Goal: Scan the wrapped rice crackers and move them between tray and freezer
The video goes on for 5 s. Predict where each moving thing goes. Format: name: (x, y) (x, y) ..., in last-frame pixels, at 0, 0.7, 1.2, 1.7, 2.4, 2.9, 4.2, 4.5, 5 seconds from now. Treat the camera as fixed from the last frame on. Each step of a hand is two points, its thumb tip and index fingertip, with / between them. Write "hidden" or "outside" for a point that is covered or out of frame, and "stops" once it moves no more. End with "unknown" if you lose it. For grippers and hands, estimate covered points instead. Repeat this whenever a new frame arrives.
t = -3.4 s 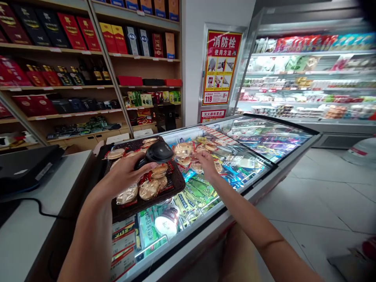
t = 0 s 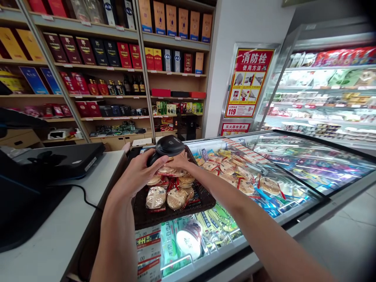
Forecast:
black handheld barcode scanner: (168, 147) (175, 149) (185, 155) (189, 161) (185, 158) (177, 156) (173, 153) (175, 153) (185, 158)
wrapped round rice cracker: (170, 169) (200, 164) (218, 171) (218, 172) (224, 173) (224, 182) stops
wrapped round rice cracker: (156, 197) (156, 197) (156, 197) (156, 197) (156, 197) (156, 197) (155, 199) (182, 171) (206, 169)
left hand: (169, 157)/(165, 163) (176, 160)/(170, 163) (184, 166)/(178, 168) (189, 172)/(182, 171) (184, 169)/(175, 172) (177, 166)/(170, 170) (174, 163)/(164, 170) (176, 163)/(168, 168) (185, 168)/(178, 168)
right hand: (164, 167)/(168, 152) (200, 166)/(200, 165) (220, 174)/(218, 175) (222, 178)/(218, 179) (225, 177)/(228, 174) (185, 177)/(186, 168) (157, 197)/(162, 185) (186, 170)/(193, 161) (210, 169)/(210, 170)

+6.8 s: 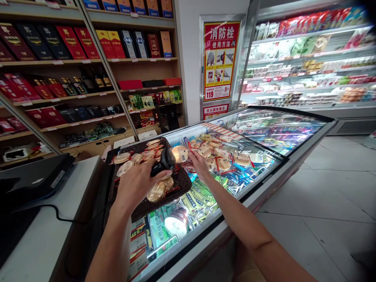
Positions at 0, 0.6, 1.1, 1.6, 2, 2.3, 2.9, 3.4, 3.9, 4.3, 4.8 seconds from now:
black handheld barcode scanner: (165, 160) (153, 156) (142, 154) (136, 155) (132, 156) (134, 155) (139, 154) (139, 151) (144, 145) (149, 150) (149, 151)
wrapped round rice cracker: (180, 154) (188, 149) (191, 152) hidden hidden hidden hidden hidden hidden hidden hidden
wrapped round rice cracker: (156, 192) (156, 192) (156, 192) (153, 195) (152, 192) (152, 188) (158, 179) (159, 164) (164, 157) (176, 149) (197, 149)
right hand: (188, 153)/(186, 155) (194, 150)/(195, 152) (189, 156)/(193, 154) (155, 201)/(151, 193) (155, 200)/(149, 196) (154, 197)/(153, 190) (160, 182)/(156, 177) (168, 168)/(160, 168) (176, 162)/(169, 161) (183, 156)/(176, 155) (202, 148)/(196, 147)

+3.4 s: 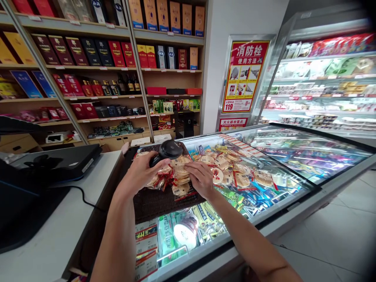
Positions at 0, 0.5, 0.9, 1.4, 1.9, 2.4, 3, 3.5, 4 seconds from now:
black handheld barcode scanner: (169, 150) (173, 145) (177, 151) (176, 151) (169, 151) (171, 150) (174, 151) (187, 165) (180, 157)
wrapped round rice cracker: (182, 166) (188, 159) (198, 154) (216, 158) hidden hidden hidden hidden hidden
wrapped round rice cracker: hidden hidden hidden (182, 167) (182, 167) (182, 167) (189, 165) (202, 165) (200, 164)
left hand: (171, 160)/(164, 163) (172, 151)/(168, 162) (177, 159)/(170, 166) (176, 159)/(167, 167) (170, 157)/(165, 163) (172, 158)/(166, 163) (176, 159)/(169, 163) (187, 174)/(180, 171) (179, 167)/(174, 164)
right hand: (190, 171)/(183, 170) (198, 166)/(192, 165) (205, 162)/(198, 160) (222, 158)/(216, 155) (186, 177)/(189, 167) (194, 167)/(192, 167) (200, 158)/(198, 160) (209, 154)/(209, 159) (209, 154)/(208, 156)

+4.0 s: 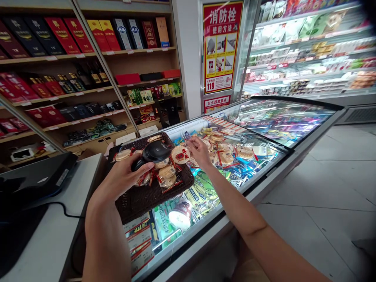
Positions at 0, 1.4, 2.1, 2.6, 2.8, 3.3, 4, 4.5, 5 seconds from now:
black handheld barcode scanner: (154, 153) (149, 150) (140, 152) (122, 153) (118, 153) (125, 153) (150, 154) stops
wrapped round rice cracker: (180, 154) (200, 143) hidden hidden hidden hidden hidden hidden hidden
wrapped round rice cracker: hidden hidden (150, 168) (135, 171) (134, 172) (155, 161) (175, 151) (174, 155) (174, 155)
left hand: (153, 164)/(151, 161) (149, 160)/(147, 160) (140, 161)/(138, 166) (125, 161)/(124, 168) (120, 162)/(121, 168) (128, 162)/(127, 168) (150, 163)/(146, 163) stops
right hand: (187, 142)/(188, 145) (208, 138)/(207, 140) (168, 179)/(171, 171) (151, 176)/(143, 165) (151, 171)/(143, 168) (166, 155)/(169, 152) (179, 151)/(185, 146) (183, 155)/(179, 155) (185, 158)/(178, 154)

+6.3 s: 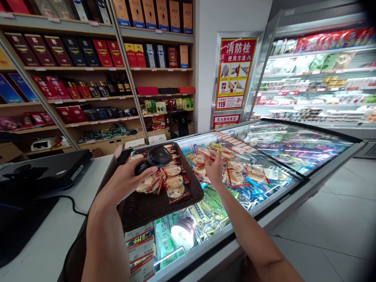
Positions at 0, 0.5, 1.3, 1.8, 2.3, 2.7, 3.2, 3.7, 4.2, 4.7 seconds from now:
black handheld barcode scanner: (157, 157) (146, 157) (110, 158) (119, 157) (160, 159) (156, 155) (140, 155) (138, 156) (157, 155) (193, 153)
wrapped round rice cracker: hidden hidden (125, 178) (137, 174) (180, 159) (209, 145) (213, 157) (214, 157) (214, 157) hidden
wrapped round rice cracker: (147, 184) (147, 184) (147, 184) (147, 184) (147, 184) (147, 184) (147, 184) (146, 189) (177, 165) (208, 156)
left hand: (158, 168)/(153, 165) (146, 168)/(144, 165) (117, 163)/(110, 173) (123, 164)/(119, 170) (160, 166)/(155, 170) (159, 163)/(151, 168) (143, 162)/(136, 169) (140, 164)/(135, 170) (159, 162)/(152, 166) (196, 161)/(187, 162)
right hand: (206, 159)/(209, 154) (202, 162)/(203, 157) (160, 168)/(162, 160) (150, 168)/(151, 166) (179, 164)/(182, 162) (211, 150)/(219, 148) (196, 153)/(199, 152) (145, 199)/(147, 180) (178, 156)/(181, 153) (215, 147)/(217, 146)

